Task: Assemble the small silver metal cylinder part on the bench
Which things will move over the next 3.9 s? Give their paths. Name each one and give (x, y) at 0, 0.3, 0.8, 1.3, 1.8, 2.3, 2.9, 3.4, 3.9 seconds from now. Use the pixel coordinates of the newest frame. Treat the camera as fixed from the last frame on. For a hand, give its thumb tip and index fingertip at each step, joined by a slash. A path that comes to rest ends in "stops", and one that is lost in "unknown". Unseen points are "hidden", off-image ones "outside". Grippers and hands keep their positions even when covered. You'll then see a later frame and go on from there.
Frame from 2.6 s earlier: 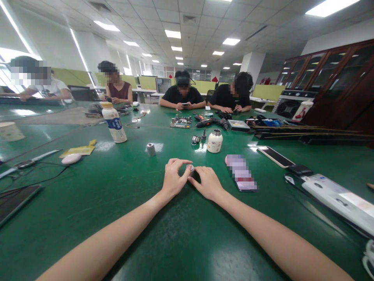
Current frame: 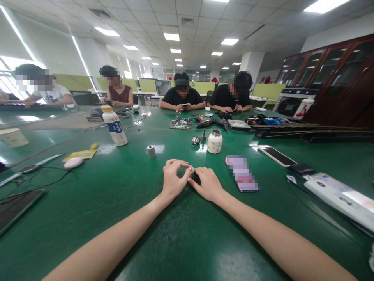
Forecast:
left hand: (191, 168)/(191, 168) (190, 167)/(191, 168) (184, 171)/(184, 172) (188, 166)/(189, 165) (190, 168)/(191, 168) (188, 169)/(191, 167) (182, 164)/(181, 163) (181, 165)/(180, 164) (188, 167)/(187, 166)

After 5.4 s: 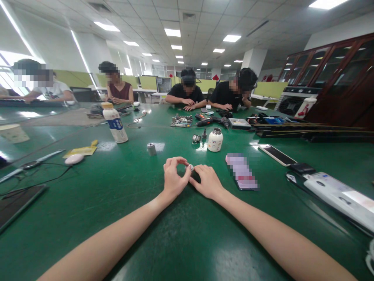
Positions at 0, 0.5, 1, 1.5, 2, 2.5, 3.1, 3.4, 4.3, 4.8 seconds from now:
left hand: (188, 166)/(187, 163) (190, 165)/(191, 166) (191, 165)/(191, 168) (188, 165)/(187, 166) (189, 166)/(184, 163) (180, 163)/(176, 162) (185, 163)/(186, 162) (188, 165)/(186, 162) (190, 166)/(182, 161) (189, 167)/(182, 160)

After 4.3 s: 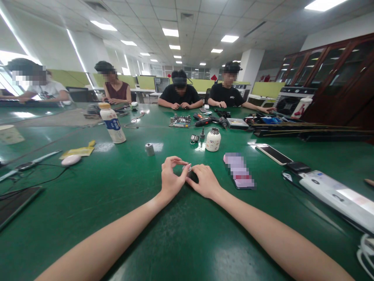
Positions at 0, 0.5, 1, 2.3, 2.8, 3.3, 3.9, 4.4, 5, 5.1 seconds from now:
left hand: (188, 165)/(180, 161) (187, 167)/(180, 160) (189, 167)/(184, 162) (179, 163)/(177, 159) (186, 165)/(182, 162) (187, 166)/(187, 163) (185, 168)/(183, 161) (184, 168)/(185, 163) (185, 165)/(184, 162) (183, 163)/(182, 162)

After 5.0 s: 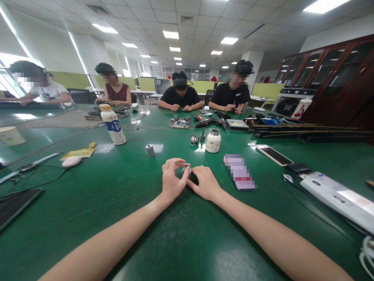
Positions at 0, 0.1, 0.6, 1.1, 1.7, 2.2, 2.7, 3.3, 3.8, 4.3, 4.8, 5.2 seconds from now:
left hand: (186, 167)/(185, 163) (184, 165)/(182, 163) (178, 169)/(178, 163) (183, 164)/(182, 163) (187, 167)/(185, 166) (187, 168)/(185, 166) (185, 168)/(180, 161) (185, 170)/(185, 166) (185, 170)/(186, 166) (185, 170)/(183, 169) (187, 168)/(185, 166) (188, 166)/(181, 167)

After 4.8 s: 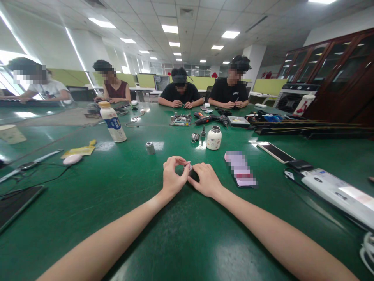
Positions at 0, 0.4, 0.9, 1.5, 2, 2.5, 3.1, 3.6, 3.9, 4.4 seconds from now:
small silver metal cylinder: (190, 169) (190, 169) (190, 169) (190, 176) (193, 192) (192, 188) stops
left hand: (188, 165)/(185, 164) (188, 163)/(182, 164) (189, 165)/(185, 163) (188, 168)/(189, 168) (190, 187)/(191, 186) (182, 182)/(181, 181) (180, 186)/(178, 191) (181, 185)/(182, 184) (180, 185)/(183, 183) (189, 184)/(192, 179)
right hand: (186, 178)/(190, 173) (186, 177)/(190, 173) (186, 177)/(191, 173) (184, 178)/(193, 175) (186, 199)/(195, 191) (187, 197)/(196, 192) (189, 200)/(198, 192) stops

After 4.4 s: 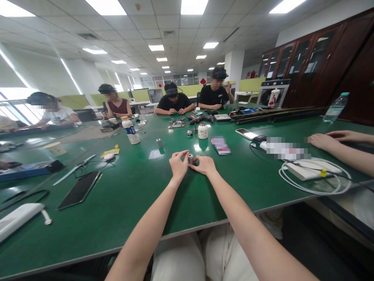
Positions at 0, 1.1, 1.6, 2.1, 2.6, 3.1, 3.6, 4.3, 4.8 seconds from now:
left hand: (187, 154)/(189, 152) (189, 155)/(190, 153) (189, 156)/(191, 154) (187, 155)/(188, 152) (189, 155)/(190, 150) (189, 156)/(188, 152) (188, 153)/(188, 153) (181, 157)/(181, 157) (190, 156)/(191, 155)

